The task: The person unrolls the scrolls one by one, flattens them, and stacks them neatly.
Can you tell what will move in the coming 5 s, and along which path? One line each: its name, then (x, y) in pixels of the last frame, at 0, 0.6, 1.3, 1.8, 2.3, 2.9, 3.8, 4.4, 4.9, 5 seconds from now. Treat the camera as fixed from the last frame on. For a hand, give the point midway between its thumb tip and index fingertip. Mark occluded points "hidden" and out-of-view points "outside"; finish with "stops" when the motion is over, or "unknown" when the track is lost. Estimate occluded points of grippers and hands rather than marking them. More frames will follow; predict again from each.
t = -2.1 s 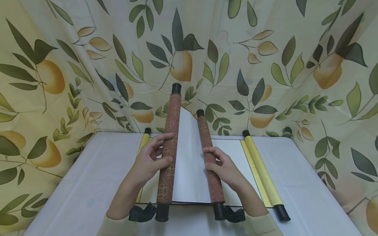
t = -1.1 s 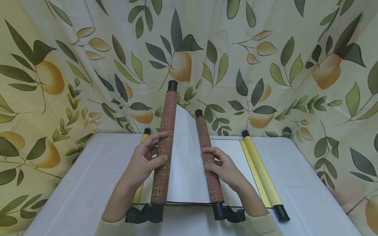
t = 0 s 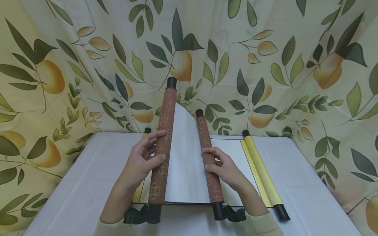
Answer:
red-brown patterned scroll: (186, 155) (186, 154) (182, 154) (182, 153) (180, 153) (178, 152) (178, 153) (192, 157) (194, 161) (194, 162)
left hand: (173, 143) (170, 143) (164, 139) (162, 138) (160, 138) (157, 137) (153, 137) (164, 142) (169, 149) (169, 149)
right hand: (210, 158) (211, 158) (210, 159) (209, 159) (210, 159) (210, 159) (219, 160) (241, 162) stops

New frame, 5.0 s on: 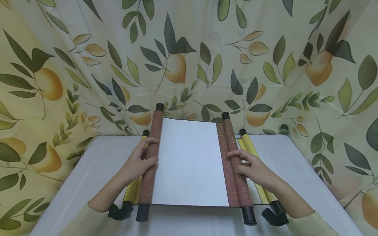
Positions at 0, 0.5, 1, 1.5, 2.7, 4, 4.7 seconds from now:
left hand: (166, 150) (165, 157) (163, 157) (162, 156) (157, 161) (155, 162) (153, 161)
right hand: (238, 162) (240, 163) (241, 163) (242, 163) (245, 164) (250, 164) (253, 164)

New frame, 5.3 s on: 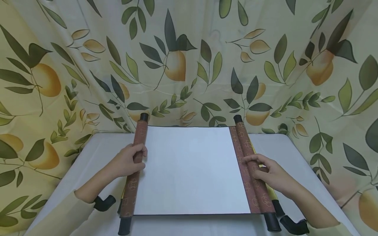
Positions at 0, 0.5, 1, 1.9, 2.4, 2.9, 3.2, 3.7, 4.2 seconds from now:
red-brown patterned scroll: (191, 167) (191, 168) (191, 168) (190, 168) (191, 168) (193, 171) (195, 171) (195, 173) (190, 177)
left hand: (151, 161) (149, 163) (147, 162) (142, 159) (141, 158) (139, 159) (139, 159) (137, 161) (130, 163)
right hand: (254, 165) (257, 165) (258, 165) (263, 166) (265, 167) (268, 168) (269, 170) (269, 172) (263, 177)

